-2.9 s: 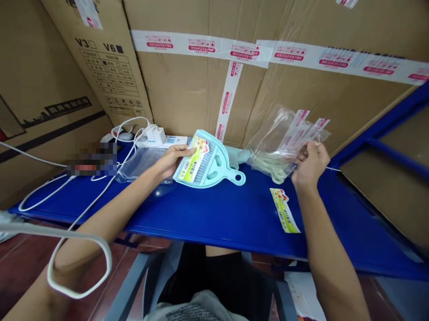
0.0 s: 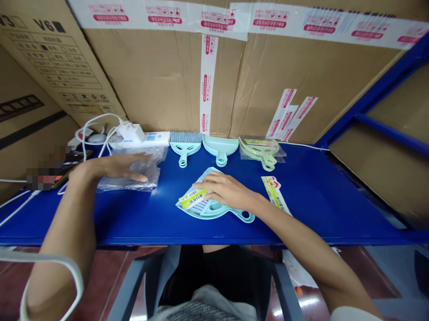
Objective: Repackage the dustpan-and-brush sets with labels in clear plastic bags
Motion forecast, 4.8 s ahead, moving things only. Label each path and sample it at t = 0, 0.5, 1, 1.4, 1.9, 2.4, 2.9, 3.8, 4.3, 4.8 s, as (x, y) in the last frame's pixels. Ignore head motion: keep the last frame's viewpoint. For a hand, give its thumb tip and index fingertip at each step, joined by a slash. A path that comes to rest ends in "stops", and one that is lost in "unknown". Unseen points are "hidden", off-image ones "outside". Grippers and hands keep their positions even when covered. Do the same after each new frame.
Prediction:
light blue dustpan: (214, 205) (214, 205) (214, 205) (214, 205) (214, 205) (214, 205) (210, 203) (211, 128) (212, 143) (223, 145)
light blue hand brush: (206, 200) (206, 200) (206, 200) (206, 200) (206, 200) (206, 200) (201, 194) (210, 120) (213, 137) (183, 139)
yellow-green label card: (194, 195) (186, 189) (277, 174) (282, 188) (270, 190) (271, 185) (276, 194) stops
clear plastic bag: (132, 171) (134, 169) (118, 165) stops
left hand: (145, 177)/(149, 156) (150, 174)/(147, 158) (165, 150)/(167, 145) (169, 150)/(172, 148) (171, 152)/(174, 150) (171, 152)/(174, 151) (173, 152)/(177, 152) (173, 151)/(177, 153) (180, 157)/(182, 160) (169, 152)/(174, 152)
right hand: (202, 197)/(193, 187) (210, 184)/(198, 184) (275, 170)/(267, 162) (280, 184)/(274, 176) (268, 190)/(275, 177) (270, 183)/(277, 173) (225, 214)/(215, 203) (216, 135)/(221, 138) (216, 148)/(218, 144) (179, 148)/(183, 148)

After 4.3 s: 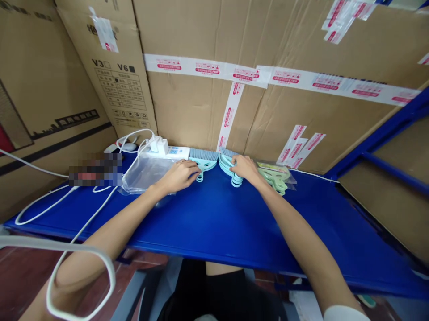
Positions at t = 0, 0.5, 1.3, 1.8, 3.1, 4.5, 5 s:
light blue dustpan: (228, 164) (238, 167) (236, 167) (240, 168) (252, 166) stops
light blue hand brush: (230, 159) (205, 158) (205, 160) (212, 161) (219, 158) stops
light green dustpan: (273, 176) (273, 176) (273, 176) (273, 176) (280, 148) (233, 178) (234, 177)
light green hand brush: (273, 172) (273, 172) (273, 172) (273, 172) (279, 144) (227, 171) (229, 171)
green dustpan-and-brush set: hidden hidden hidden hidden (273, 156) (227, 192) (228, 190)
pair of yellow-green label cards: (271, 168) (271, 168) (271, 168) (271, 168) hidden (224, 168) (227, 167)
crinkled clear plastic bags: (278, 176) (278, 176) (278, 176) (278, 176) (275, 147) (228, 182) (230, 180)
left hand: (200, 173)/(200, 176) (191, 168)/(193, 168) (200, 179)/(202, 174) (203, 181)/(199, 181) (200, 166)/(200, 163) (205, 176)/(204, 184) (203, 175)/(201, 183)
right hand: (231, 169)/(232, 165) (200, 165)/(202, 165) (234, 186)/(233, 179) (233, 187)/(234, 183) (292, 168)/(304, 167) (253, 190)/(260, 183) (254, 189)/(262, 182)

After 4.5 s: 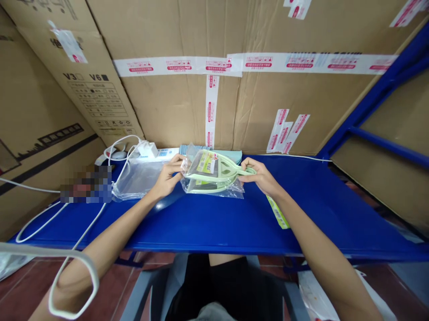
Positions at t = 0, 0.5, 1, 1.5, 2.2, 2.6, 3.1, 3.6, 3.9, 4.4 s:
light green dustpan: (216, 170) (217, 169) (218, 171) (218, 179) (218, 181) (217, 183) (220, 177) (224, 197) (219, 203) (220, 208)
light green hand brush: (210, 165) (213, 164) (213, 167) (212, 175) (212, 177) (211, 180) (218, 172) (219, 192) (213, 200) (212, 205)
green dustpan-and-brush set: (211, 185) (212, 183) (215, 186) (215, 192) (215, 194) (214, 197) (217, 190) (222, 209) (218, 213) (218, 218)
pair of yellow-green label cards: (208, 162) (211, 161) (212, 165) (209, 172) (209, 173) (209, 176) (192, 169) (181, 156) (184, 157) (179, 168)
crinkled clear plastic bags: (212, 175) (214, 173) (215, 175) (214, 182) (213, 185) (213, 186) (217, 183) (220, 202) (212, 208) (211, 211)
left hand: (188, 172)/(191, 181) (187, 172)/(187, 180) (192, 180)/(194, 172) (192, 177)/(197, 171) (193, 180)/(203, 163) (191, 181)/(208, 171) (188, 169)/(190, 171) (180, 158)/(177, 161) (181, 159)/(177, 163) (179, 161)/(183, 161)
right hand: (237, 179)/(245, 172) (239, 178)/(246, 171) (240, 178)/(248, 170) (239, 181)/(246, 173) (238, 181)/(245, 173) (237, 184)/(244, 175) (243, 178)/(250, 170) (247, 189)/(251, 179) (238, 198)/(243, 188) (239, 185)/(237, 181)

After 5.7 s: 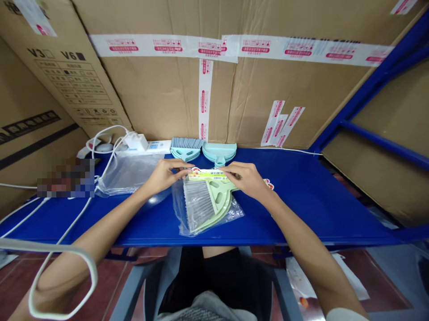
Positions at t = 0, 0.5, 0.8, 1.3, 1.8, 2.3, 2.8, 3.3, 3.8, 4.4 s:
light green dustpan: (214, 202) (214, 202) (214, 202) (214, 202) (214, 202) (214, 202) (214, 202) (205, 204) (203, 189) (201, 180)
light green hand brush: (206, 200) (206, 200) (206, 200) (206, 200) (206, 200) (206, 200) (206, 200) (199, 204) (197, 188) (199, 183)
green dustpan-and-brush set: (212, 212) (212, 212) (212, 212) (212, 212) (212, 212) (212, 212) (212, 212) (204, 215) (202, 202) (204, 184)
pair of yellow-green label cards: (206, 174) (206, 179) (213, 176) (267, 187) (264, 188) (270, 197) stops
crinkled clear plastic bags: (204, 205) (204, 205) (204, 205) (204, 205) (204, 205) (204, 205) (204, 205) (198, 210) (202, 193) (197, 182)
left hand: (193, 171)/(195, 168) (197, 174)/(198, 173) (199, 172)/(200, 171) (198, 170)/(198, 170) (196, 169)/(196, 168) (195, 170)/(196, 169) (193, 169)/(196, 170) (197, 182)/(204, 175) (194, 169)/(198, 163) (191, 180)/(197, 161)
right hand: (226, 171)/(218, 171) (215, 185)/(216, 180) (218, 179)/(219, 179) (268, 193)/(275, 193) (264, 192)/(271, 191) (261, 188)/(261, 178) (240, 175)/(243, 175) (215, 178)/(221, 185) (216, 157)/(218, 163) (190, 150)/(196, 158)

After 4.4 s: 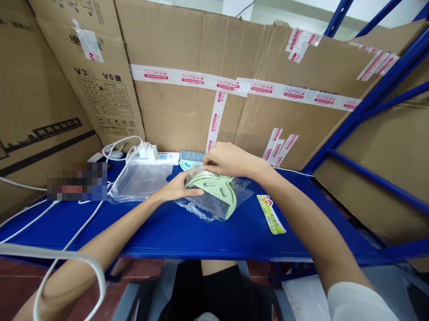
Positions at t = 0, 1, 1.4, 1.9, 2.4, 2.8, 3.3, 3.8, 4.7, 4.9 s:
light green dustpan: (216, 193) (215, 184) (213, 180) (213, 185) (213, 183) (216, 197) (208, 217) (210, 220) stops
light green hand brush: (213, 196) (211, 190) (209, 186) (211, 191) (211, 188) (210, 202) (201, 221) stops
green dustpan-and-brush set: (218, 197) (218, 186) (219, 180) (221, 184) (220, 182) (219, 200) (210, 223) (211, 227) stops
crinkled clear plastic bags: (212, 194) (216, 189) (224, 182) (227, 177) (231, 168) (265, 134) (253, 145) (222, 147) (145, 180) (146, 180)
left hand: (203, 193)/(208, 175) (204, 191)/(203, 177) (203, 187)/(200, 171) (204, 186)/(202, 165) (205, 194)/(203, 171) (207, 199)/(209, 179) (203, 210)/(212, 197) (182, 158)/(204, 165) (150, 170)/(127, 146) (146, 173)/(124, 147)
right hand: (207, 166)/(211, 173) (236, 179)/(233, 183) (235, 167)/(230, 174) (233, 159)/(230, 165) (245, 150)/(245, 152) (289, 127)/(291, 125) (273, 129)/(272, 130) (242, 134)/(237, 133) (164, 190)/(159, 185) (158, 190)/(158, 178)

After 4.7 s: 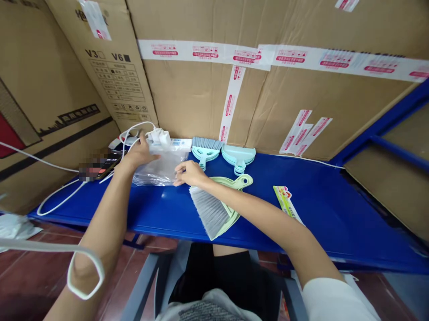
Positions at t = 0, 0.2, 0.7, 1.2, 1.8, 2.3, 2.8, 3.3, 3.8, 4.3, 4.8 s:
light green dustpan: (223, 207) (223, 207) (223, 207) (223, 207) (223, 207) (223, 205) (222, 204) (237, 151) (232, 149) (240, 152) (240, 152)
light green hand brush: (215, 208) (215, 208) (215, 208) (215, 208) (215, 208) (216, 204) (217, 203) (237, 146) (232, 144) (207, 144) (207, 143)
crinkled clear plastic bags: (160, 167) (161, 167) (159, 168) (161, 170) (164, 164) (149, 166) stops
left hand: (164, 157)/(142, 133) (161, 160)/(139, 134) (156, 168)/(142, 138) (151, 172)/(143, 138) (151, 156)/(139, 131) (186, 152)/(190, 142) (185, 152)/(190, 147) (186, 153)/(189, 150) stops
right hand: (177, 176)/(172, 172) (171, 176)/(172, 165) (153, 172)/(164, 165) (154, 187)/(157, 166) (159, 192)/(155, 177) (237, 203)/(228, 201) (244, 204)/(235, 209) (240, 150)/(242, 154) (232, 155)/(236, 152) (195, 150)/(200, 150) (195, 162)/(202, 155)

